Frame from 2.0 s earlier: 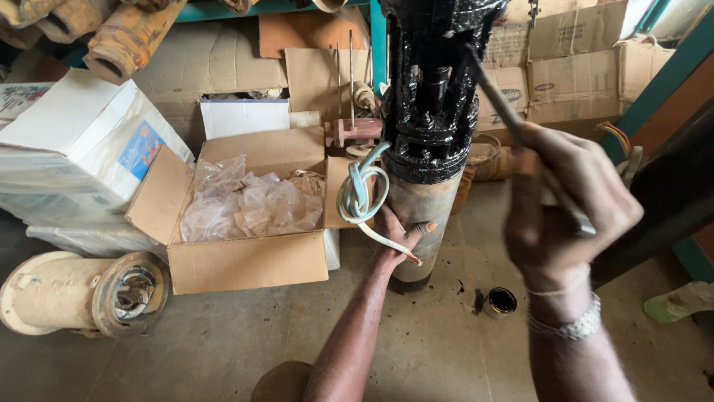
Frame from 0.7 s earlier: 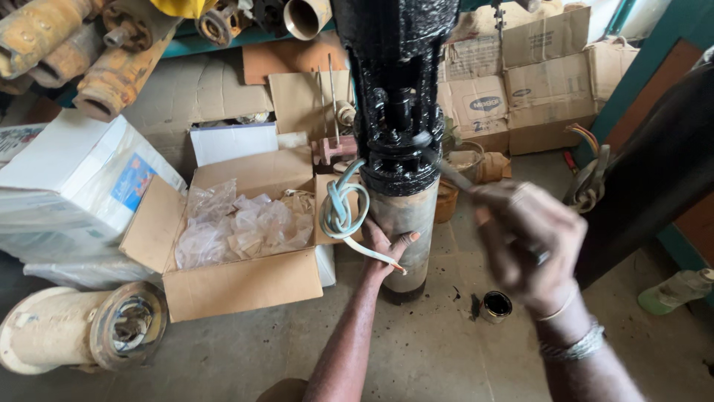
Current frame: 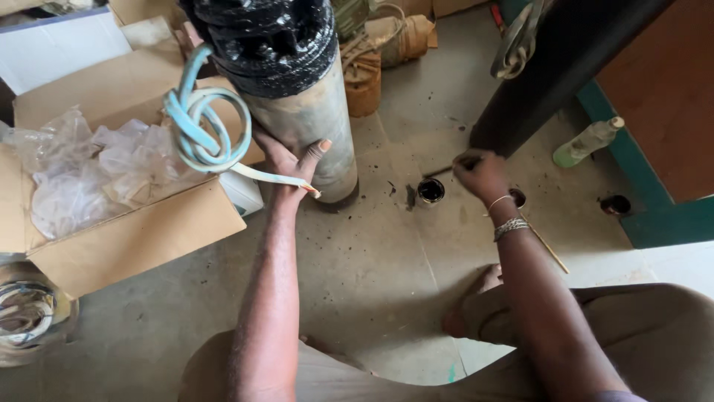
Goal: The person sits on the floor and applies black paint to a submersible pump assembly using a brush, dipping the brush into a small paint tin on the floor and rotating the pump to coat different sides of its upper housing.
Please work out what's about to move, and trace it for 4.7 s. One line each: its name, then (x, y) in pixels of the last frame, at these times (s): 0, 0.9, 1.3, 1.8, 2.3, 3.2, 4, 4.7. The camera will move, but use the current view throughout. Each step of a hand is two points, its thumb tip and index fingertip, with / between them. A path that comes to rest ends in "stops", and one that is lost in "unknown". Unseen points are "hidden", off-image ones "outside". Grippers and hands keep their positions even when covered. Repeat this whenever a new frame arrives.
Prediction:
thin long-handled paintbrush: (453, 168) (461, 191) (467, 187) (459, 171) outside outside outside outside
black and steel submersible pump with blue cable: (284, 73) (285, 77) (287, 80) (280, 67) (246, 19) (252, 14) (267, 4) (273, 14)
left hand: (330, 147)/(252, 116) (328, 146)/(244, 118) (328, 146)/(245, 114) (326, 146)/(249, 117) (316, 146)/(230, 109) (319, 140)/(240, 103) (331, 132)/(257, 98) (334, 132)/(253, 95)
right hand: (455, 160)/(457, 155) (458, 192)/(454, 184) (469, 181)/(465, 178) (485, 162)/(480, 157) outside outside outside outside

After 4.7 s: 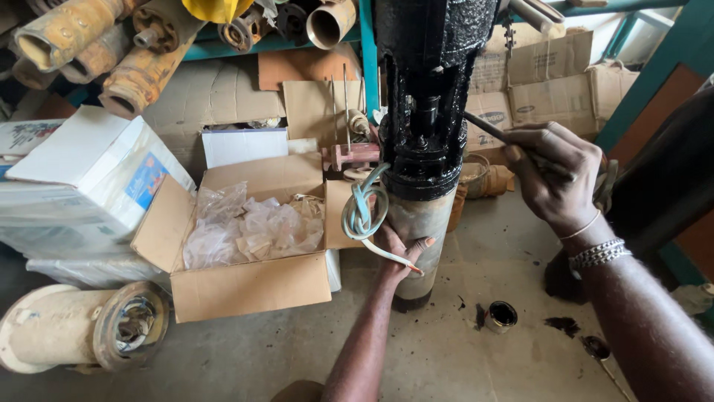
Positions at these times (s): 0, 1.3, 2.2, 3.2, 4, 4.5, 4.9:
thin long-handled paintbrush: (515, 143) (507, 203) (526, 215) (505, 222) (494, 220) (482, 248) (470, 249)
black and steel submersible pump with blue cable: (424, 159) (437, 154) (427, 164) (503, 158) stops
left hand: (435, 240)/(379, 202) (430, 243)/(377, 205) (435, 238)/(383, 199) (352, 283)/(323, 250) unknown
right hand: (515, 136)/(510, 125) (510, 212)/(510, 196) (532, 222)/(526, 211) (509, 236)/(498, 226) (490, 237)/(486, 222) (479, 254)/(471, 246) (467, 253)/(458, 245)

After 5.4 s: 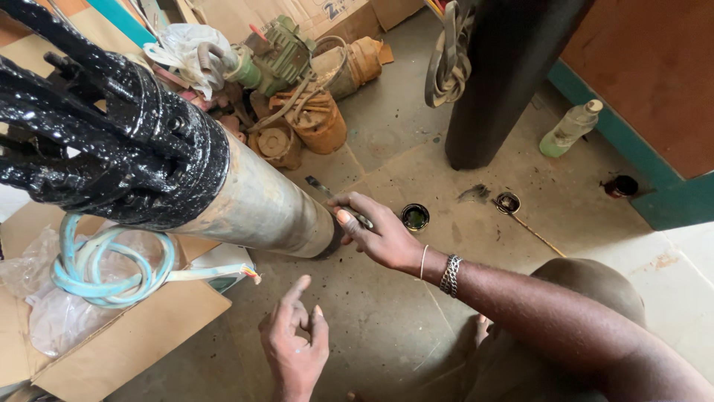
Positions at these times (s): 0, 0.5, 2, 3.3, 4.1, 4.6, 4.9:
thin long-handled paintbrush: (338, 201) (336, 194) hidden (274, 152) (282, 170) (289, 178) (355, 159)
black and steel submersible pump with blue cable: (167, 165) (167, 165) (117, 171) (98, 162) (100, 180) (104, 171) (126, 188)
left hand: (315, 311)/(301, 278) (330, 295)/(304, 262) (265, 182)/(154, 194) (215, 227)/(143, 163) (223, 218)/(132, 164) (236, 215)/(129, 188) (243, 201)/(134, 198)
right hand: (338, 215)/(332, 207) (339, 205)/(329, 196) (236, 92)/(225, 110) (264, 175)/(264, 155) (266, 208)/(274, 176) (287, 211)/(281, 188) (363, 153)/(353, 153)

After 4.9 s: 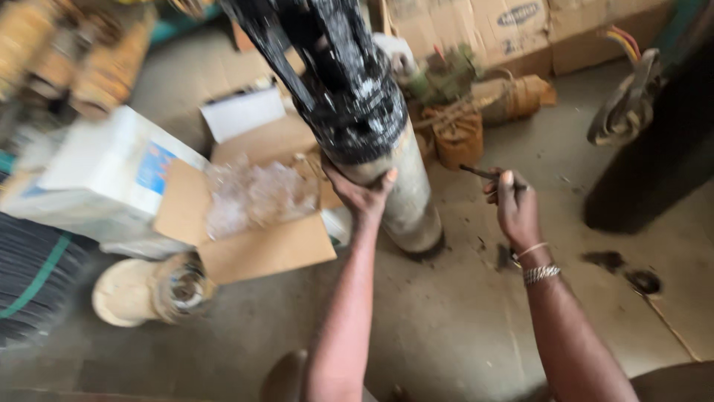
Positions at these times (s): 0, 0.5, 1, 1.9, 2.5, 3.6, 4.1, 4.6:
thin long-handled paintbrush: (493, 176) (548, 237) (558, 245) (559, 202) (427, 74) (426, 66) (455, 28) (410, 95)
black and steel submersible pump with blue cable: (363, 121) (379, 150) (381, 153) (370, 116) (366, 111) (368, 112) stops
left hand: (395, 172)/(323, 146) (403, 173)/(329, 146) (406, 174)/(331, 148) (405, 167)/(332, 140) stops
right hand: (504, 172)/(493, 172) (546, 227)/(551, 225) (549, 237)/(553, 238) (577, 191)/(571, 197) (440, 82)/(440, 67) (437, 79)/(421, 69) (461, 85)/(452, 74) (425, 107)/(415, 96)

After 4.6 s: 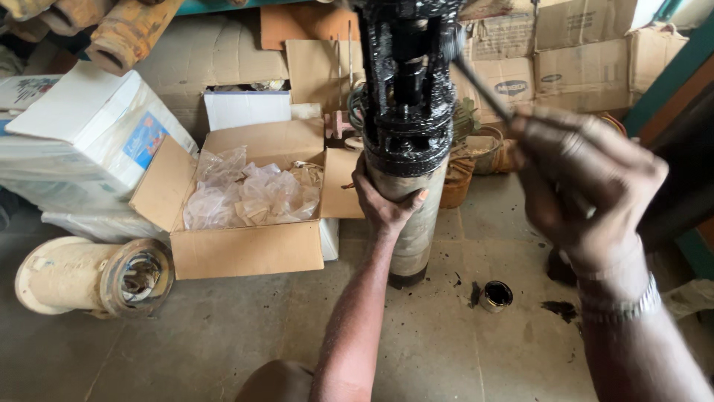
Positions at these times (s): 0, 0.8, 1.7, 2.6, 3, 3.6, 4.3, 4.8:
thin long-handled paintbrush: (513, 125) (534, 101) (464, 121) (460, 96) (453, 117) (436, 161) (443, 153) (436, 142)
right hand: (523, 139)/(520, 127) (544, 120)/(539, 117) (460, 108)/(464, 105) (466, 100)/(465, 103) (458, 118)/(459, 113) (450, 155)/(449, 148) (450, 145)/(453, 137) (437, 141)/(438, 143)

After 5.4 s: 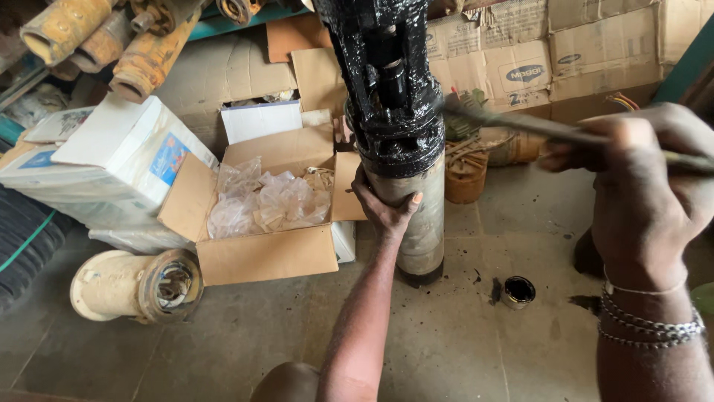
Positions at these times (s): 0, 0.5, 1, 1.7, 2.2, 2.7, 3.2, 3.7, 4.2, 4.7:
thin long-handled paintbrush: (580, 136) (485, 181) (559, 265) (554, 296) (568, 266) (435, 191) (442, 169) (435, 184) (420, 187) (328, 115)
black and steel submersible pump with blue cable: (397, 136) (390, 147) (404, 173) (405, 167) (408, 154) (403, 151) (404, 152) (404, 149) (404, 148) (411, 194)
left hand: (423, 195)/(361, 163) (422, 198)/(353, 164) (426, 201)/(356, 171) (425, 200)/(359, 169) (418, 207)/(365, 169) (408, 217)/(368, 180) (407, 220)/(370, 183) (406, 219)/(371, 184) (407, 221)/(372, 186) (411, 217)/(377, 182)
right hand: (599, 126)/(571, 131) (483, 173)/(473, 164) (559, 255)/(563, 257) (552, 292)/(551, 286) (611, 273)/(599, 275) (442, 179)/(438, 178) (441, 147)/(438, 165) (440, 172)/(442, 186) (414, 183)/(419, 179) (338, 151)/(366, 146)

